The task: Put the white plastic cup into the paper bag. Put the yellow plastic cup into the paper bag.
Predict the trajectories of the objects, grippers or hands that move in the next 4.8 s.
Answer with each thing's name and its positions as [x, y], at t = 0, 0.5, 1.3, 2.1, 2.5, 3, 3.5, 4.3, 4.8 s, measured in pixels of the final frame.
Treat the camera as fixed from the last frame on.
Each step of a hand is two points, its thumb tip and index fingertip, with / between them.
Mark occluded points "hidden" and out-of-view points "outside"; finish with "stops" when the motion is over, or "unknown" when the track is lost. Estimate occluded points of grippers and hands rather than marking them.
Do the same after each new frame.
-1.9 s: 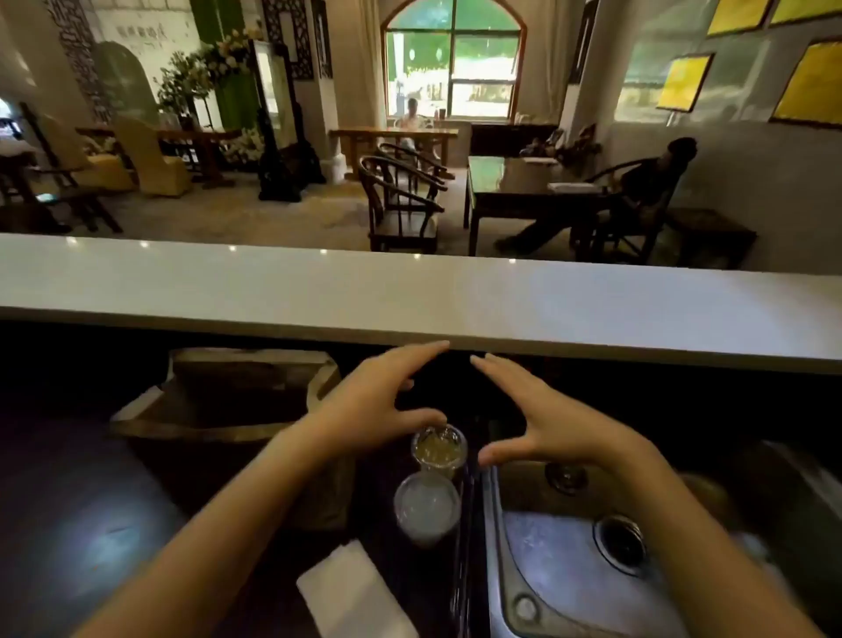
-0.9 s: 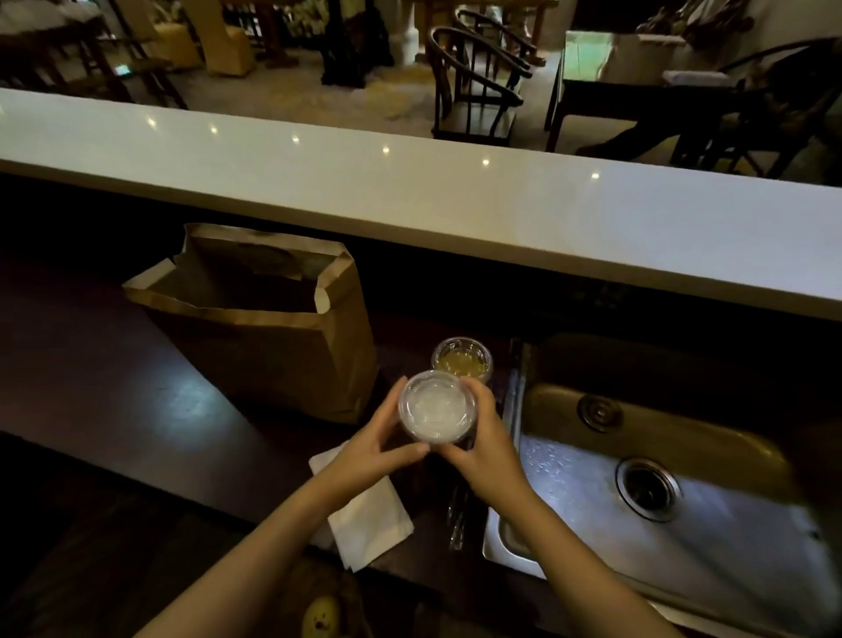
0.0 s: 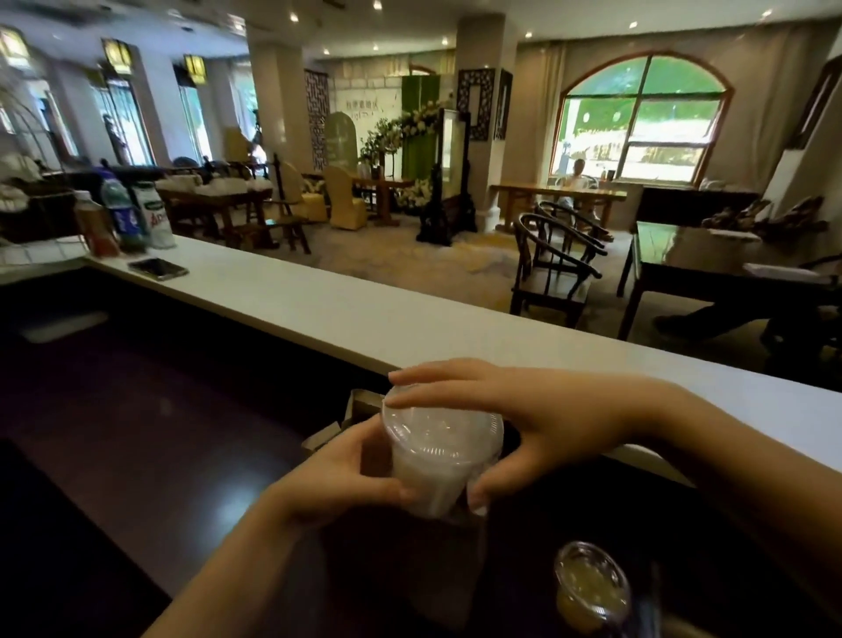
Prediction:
white lidded plastic cup: [441, 454] [383, 376] [359, 503] [359, 538] [362, 529] [367, 517] stops
yellow lidded plastic cup: [591, 588] [591, 588] [591, 588] [591, 588] [591, 588] [591, 588] [591, 588] [593, 583] [611, 529]
brown paper bag: [388, 526] [388, 526] [397, 513] [404, 503] [402, 497] [399, 500] [403, 507] stops
left hand: [431, 493]/[444, 418] [364, 412]/[381, 369] [327, 486]/[364, 410] [334, 520]/[368, 421] [333, 502]/[365, 414] [327, 509]/[362, 416] [361, 479]/[378, 399] [582, 600]/[576, 565] [612, 590]/[567, 484]
right hand: [463, 487]/[384, 387] [407, 412]/[351, 345] [402, 534]/[334, 501] [386, 572]/[338, 536] [391, 582]/[343, 541] [393, 579]/[336, 529] [453, 526]/[411, 438] [589, 637]/[612, 541] [603, 568]/[610, 481]

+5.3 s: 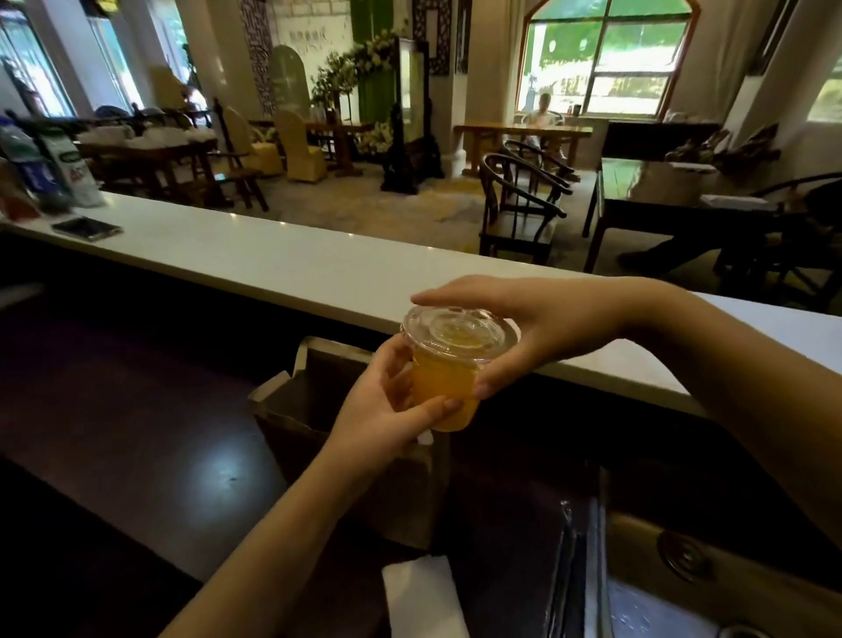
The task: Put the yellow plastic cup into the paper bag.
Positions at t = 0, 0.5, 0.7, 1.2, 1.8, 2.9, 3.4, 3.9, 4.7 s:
yellow lidded plastic cup: [453, 364] [371, 336] [370, 349] [380, 398] [368, 429] [372, 495] [362, 530] [373, 524] [372, 516]
brown paper bag: [353, 445] [353, 445] [357, 434] [357, 433] [353, 434] [384, 451] [386, 463] stops
left hand: [460, 407]/[425, 328] [362, 404]/[353, 388] [463, 448]/[415, 455] [439, 435]/[443, 433] [436, 474]/[448, 461] [331, 477]/[369, 386] [336, 501]/[371, 396] stops
right hand: [465, 385]/[407, 294] [376, 355]/[334, 283] [369, 364]/[338, 296] [382, 421]/[351, 359] [375, 456]/[344, 394] [379, 509]/[357, 475] [378, 536]/[343, 500] [386, 546]/[352, 481] [381, 539]/[354, 478]

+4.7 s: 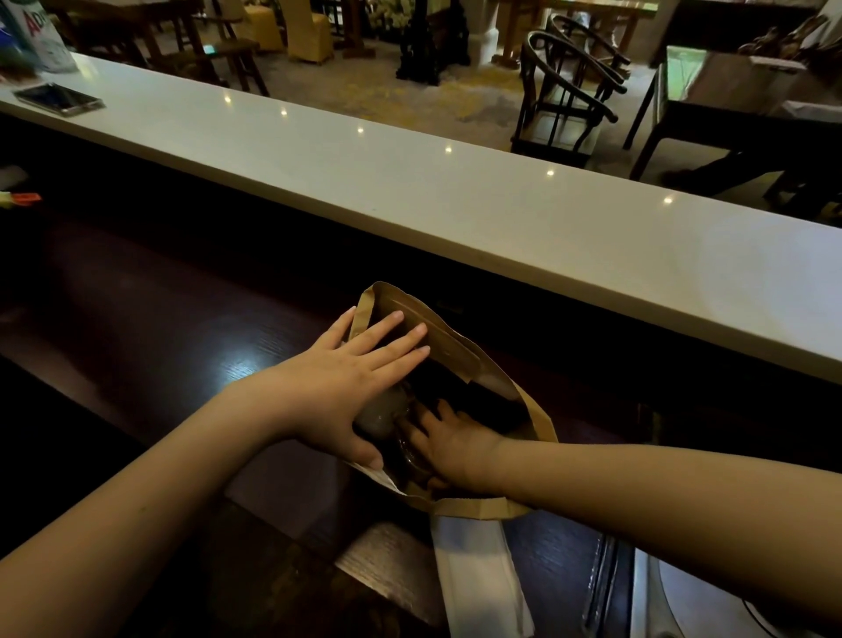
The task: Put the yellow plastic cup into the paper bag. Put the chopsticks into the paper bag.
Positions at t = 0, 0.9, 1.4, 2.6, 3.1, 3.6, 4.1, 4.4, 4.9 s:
yellow lidded plastic cup: [418, 456] [423, 462] [458, 432] stops
black wrapped chopsticks: [604, 576] [604, 576] [604, 576] [604, 576] [712, 624] outside outside outside outside
brown paper bag: [447, 410] [450, 404] [445, 405] [425, 401] stops
left hand: [390, 455]/[433, 336] [396, 453]/[434, 333] [383, 462]/[430, 334] [662, 555]/[672, 524] [627, 595]/[592, 549] [594, 582]/[579, 557] [577, 581]/[570, 552] [599, 581]/[580, 565] [622, 612]/[595, 573]
right hand: [427, 478]/[396, 413] [435, 465]/[395, 428] [443, 479]/[390, 400] [618, 487]/[606, 389] [640, 545]/[608, 505] [626, 544]/[589, 512] [625, 537]/[592, 515] [604, 530]/[579, 510] [641, 565]/[593, 529]

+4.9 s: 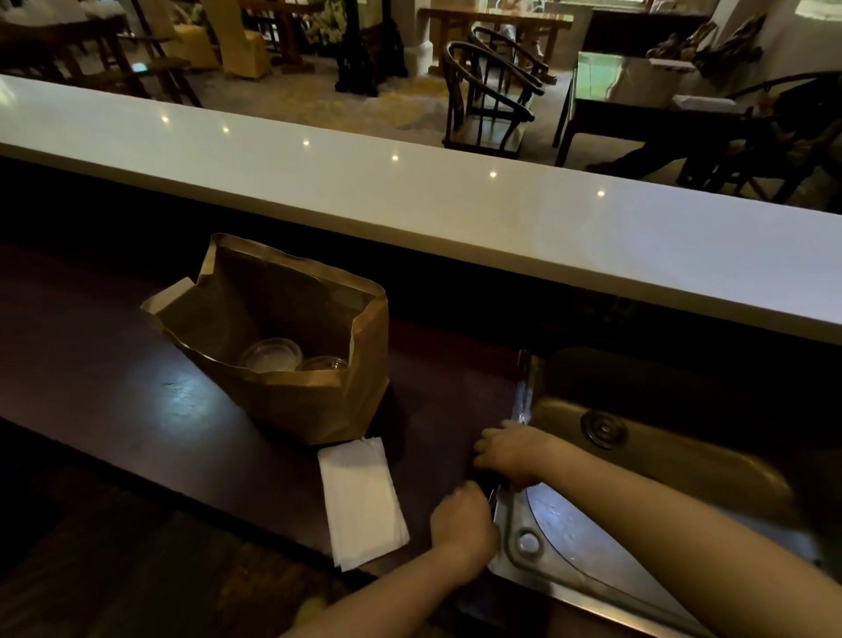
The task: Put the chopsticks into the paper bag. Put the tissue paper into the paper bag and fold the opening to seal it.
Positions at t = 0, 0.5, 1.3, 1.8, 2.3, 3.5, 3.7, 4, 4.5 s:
black wrapped chopsticks: [493, 493] [454, 396] [233, 183] hidden hidden hidden hidden hidden hidden
left hand: [489, 517]/[471, 492] [452, 418]/[457, 429] [281, 271]/[305, 239] [231, 300]/[252, 246] [232, 319]/[254, 244] [167, 349]/[165, 326] [260, 471]/[263, 450] [337, 515]/[327, 496] [350, 487]/[352, 471]
right hand: [506, 477]/[471, 456] [453, 395]/[445, 380] [255, 102]/[244, 100] [251, 308]/[251, 301] [286, 352]/[260, 307] [352, 349]/[370, 285] [406, 427]/[420, 412] [378, 526]/[404, 499] [388, 503]/[393, 494]

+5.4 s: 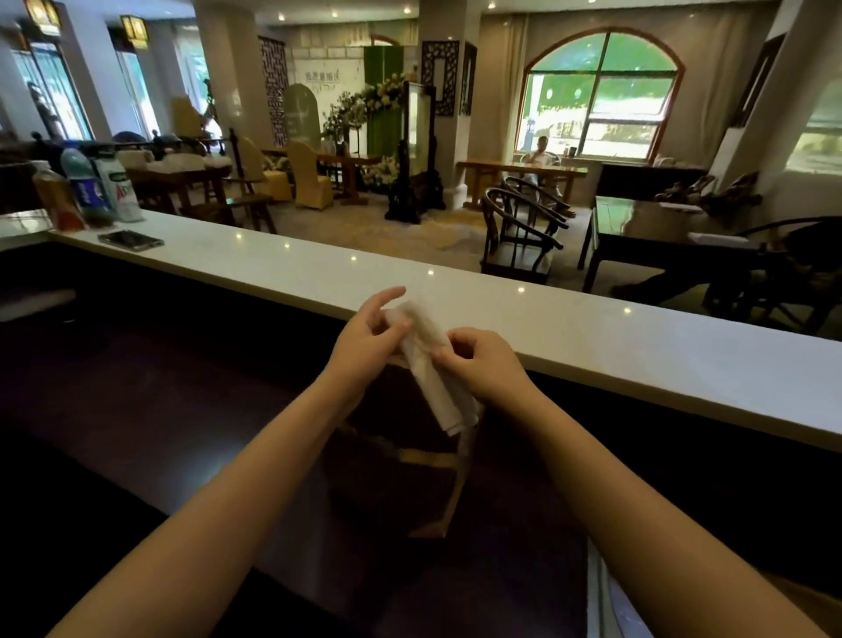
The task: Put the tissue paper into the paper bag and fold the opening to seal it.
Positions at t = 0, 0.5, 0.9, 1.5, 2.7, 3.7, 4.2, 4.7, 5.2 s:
white folded tissue paper: [433, 368] [390, 428] [367, 497] [356, 506] hidden hidden hidden hidden hidden
brown paper bag: [401, 454] [401, 454] [409, 455] [404, 465] [397, 433] [428, 430] [466, 424] [464, 433] [462, 439]
left hand: [409, 320]/[407, 285] [357, 371]/[376, 350] [339, 448]/[377, 372] [337, 461]/[373, 380] [326, 430]/[345, 366] [386, 347]/[393, 351] [431, 345]/[435, 333] [431, 348]/[442, 340] [443, 374]/[444, 375]
right hand: [431, 345]/[431, 357] [393, 398]/[390, 403] [382, 476]/[381, 471] [366, 510]/[366, 475] [455, 492]/[491, 401] [501, 382]/[493, 367] [536, 369]/[526, 360] [529, 379]/[520, 377] [524, 387]/[519, 392]

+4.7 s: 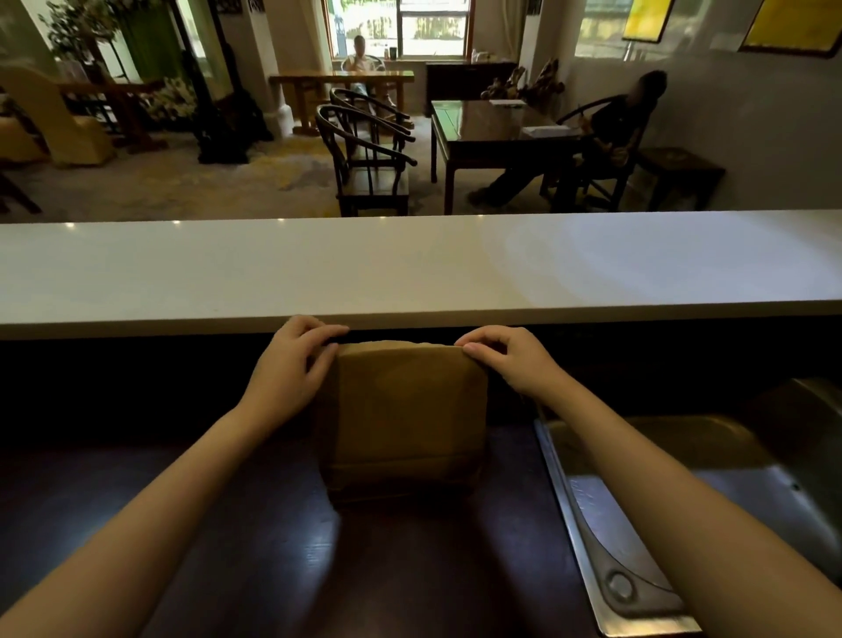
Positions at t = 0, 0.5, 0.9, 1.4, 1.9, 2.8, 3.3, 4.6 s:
brown paper bag: [403, 424] [403, 431] [399, 433] [404, 434] [397, 431] [434, 297] [441, 171] [442, 197]
left hand: [333, 342]/[344, 326] [361, 372]/[361, 373] [354, 372]/[355, 374] [376, 381]/[377, 385] [332, 381]/[333, 400] [332, 155]/[338, 171] [369, 29]/[358, 50] [379, 68]/[355, 70]
right hand: [465, 343]/[452, 343] [462, 355]/[456, 360] [434, 366]/[428, 364] [447, 374]/[457, 389] [450, 367]/[448, 387] [551, 141]/[542, 163] [538, 23]/[544, 48] [479, 116]/[527, 60]

